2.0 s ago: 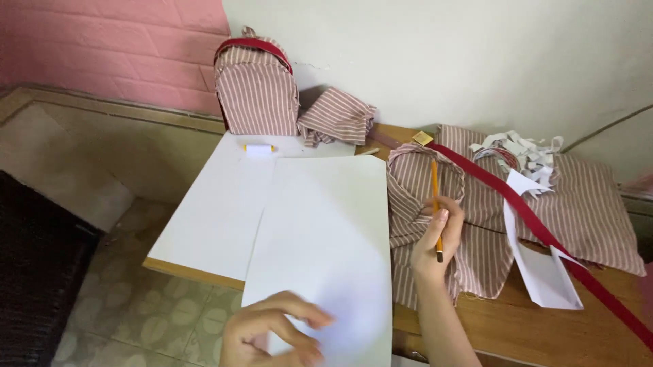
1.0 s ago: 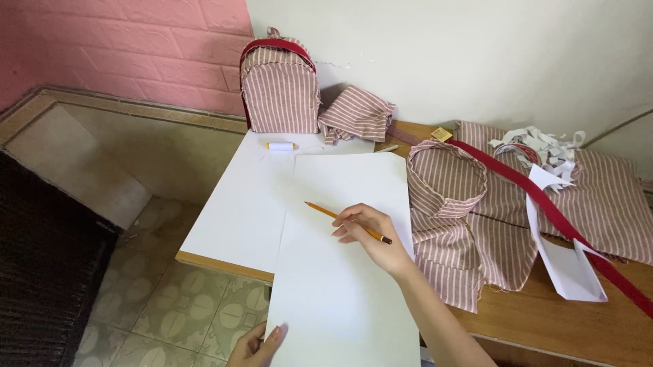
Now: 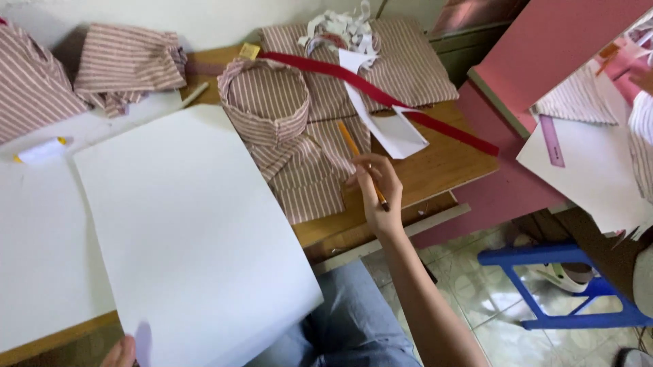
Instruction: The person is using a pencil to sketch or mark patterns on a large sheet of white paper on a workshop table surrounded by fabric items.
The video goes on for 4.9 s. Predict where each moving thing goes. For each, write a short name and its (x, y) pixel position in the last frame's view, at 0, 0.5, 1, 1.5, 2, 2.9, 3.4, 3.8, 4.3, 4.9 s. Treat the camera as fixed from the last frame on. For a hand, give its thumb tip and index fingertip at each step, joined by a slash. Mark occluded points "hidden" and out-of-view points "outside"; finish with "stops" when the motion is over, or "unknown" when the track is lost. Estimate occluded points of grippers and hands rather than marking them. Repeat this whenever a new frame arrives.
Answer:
large white paper sheet: (194, 232) (202, 247) (142, 223) (244, 141) (289, 192) (288, 195) (288, 195) (289, 196) (289, 197) (291, 202)
orange pencil: (364, 166) (405, 143) (401, 150) (404, 154) (389, 148) stops
left hand: (129, 335)/(132, 335) (159, 322)/(166, 330) (113, 361)/(107, 340) (195, 218)/(173, 193) (189, 215)/(192, 231) (204, 220)/(206, 217) (205, 221)/(209, 217) (206, 221)/(209, 216) (208, 219)/(214, 216) (218, 225)/(217, 211)
right hand: (362, 168)/(353, 161) (408, 145)/(399, 142) (418, 149)/(400, 148) (416, 156)/(382, 149) (357, 165)/(361, 159) (353, 170)/(362, 159) (353, 169)/(359, 156) (353, 169)/(359, 155) (353, 170)/(361, 160) (354, 169)/(360, 154)

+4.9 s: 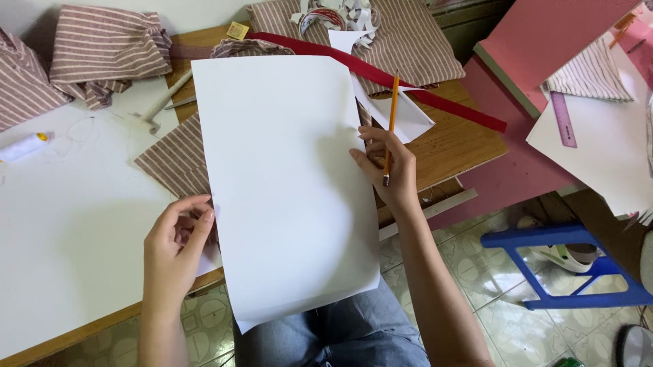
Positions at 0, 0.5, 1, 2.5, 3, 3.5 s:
large white paper sheet: (289, 189) (291, 187) (288, 187) (268, 168) (268, 167) (234, 175)
left hand: (211, 216)/(210, 201) (224, 223)/(229, 205) (229, 221)/(226, 203) (206, 209)/(204, 192) (206, 207)/(204, 190) (174, 244)/(172, 225)

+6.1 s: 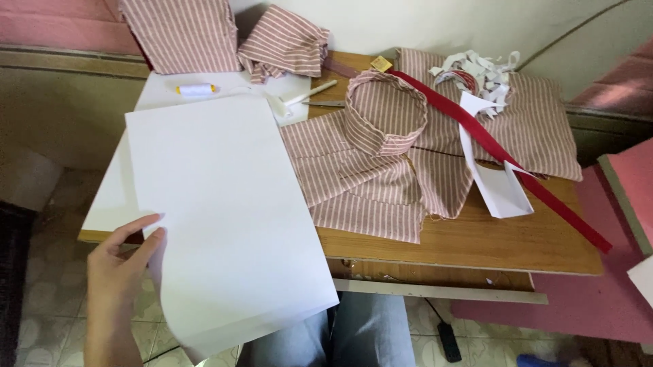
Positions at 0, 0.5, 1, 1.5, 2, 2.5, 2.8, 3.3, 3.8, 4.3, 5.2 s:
large white paper sheet: (227, 216) (225, 217) (220, 214) (226, 210) (212, 212) (241, 201) (263, 189) (264, 196) (266, 195) (265, 195) (260, 198)
orange pencil: hidden hidden hidden (451, 204) (443, 206) (442, 206) (441, 206) (437, 207) (436, 207) (435, 206) (400, 123)
left hand: (160, 233)/(158, 218) (160, 234)/(158, 219) (158, 242)/(153, 210) (159, 229)/(154, 205) (149, 236)/(130, 202) (173, 216)/(160, 183) (202, 194)/(192, 163) stops

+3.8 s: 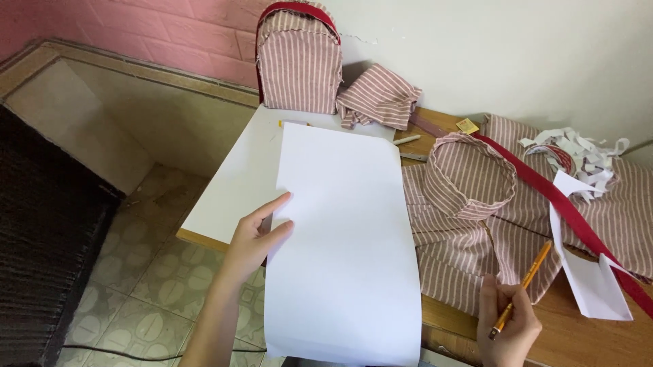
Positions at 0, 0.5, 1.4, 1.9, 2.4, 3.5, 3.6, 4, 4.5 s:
orange pencil: (521, 290) (520, 288) (487, 190) (499, 184) (501, 125) (448, 195) (454, 189) (533, 124) (547, 79)
round striped fabric pouch: (470, 175) (470, 175) (466, 174) (478, 152) (442, 114) (418, 178) (419, 176) (449, 142) (463, 113)
right hand: (487, 280)/(491, 308) (488, 282)/(491, 308) (447, 215)/(465, 204) (460, 194)/(474, 200) (457, 139)/(475, 135) (422, 224)/(432, 218) (422, 221)/(435, 214) (471, 165)/(500, 152) (491, 108)/(513, 101)

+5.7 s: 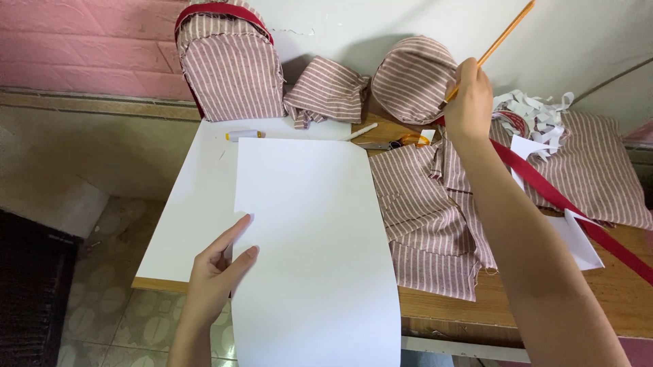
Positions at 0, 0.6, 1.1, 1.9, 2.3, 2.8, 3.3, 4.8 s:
orange pencil: (490, 51) (499, 116) (458, 165) (465, 169) (464, 169) (461, 169) stops
left hand: (254, 249)/(250, 216) (256, 248)/(251, 215) (256, 240)/(254, 218) (264, 247)/(237, 211) (270, 244)/(250, 209) (266, 244)/(246, 210) stops
right hand: (467, 94)/(460, 82) (493, 120)/(469, 120) (513, 160)/(456, 156) (486, 155)/(458, 159) (486, 156)/(458, 159) (473, 162)/(455, 159) (464, 164)/(450, 160) (466, 166)/(454, 160)

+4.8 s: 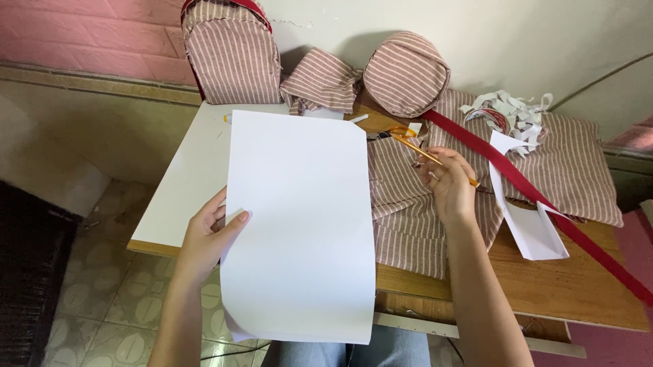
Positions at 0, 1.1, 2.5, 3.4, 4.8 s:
large white paper sheet: (299, 224) (345, 207) (347, 225) (348, 235) (346, 236)
orange pencil: (435, 160) (453, 163) (441, 165) (428, 165) (384, 188)
left hand: (248, 214)/(233, 183) (297, 179)/(289, 163) (285, 193)/(281, 181) (284, 195)/(282, 191) (281, 196)/(272, 179)
right hand: (443, 157)/(433, 150) (421, 154)/(450, 163) (409, 166)/(437, 168) (455, 152)/(417, 150) (384, 179)/(375, 185)

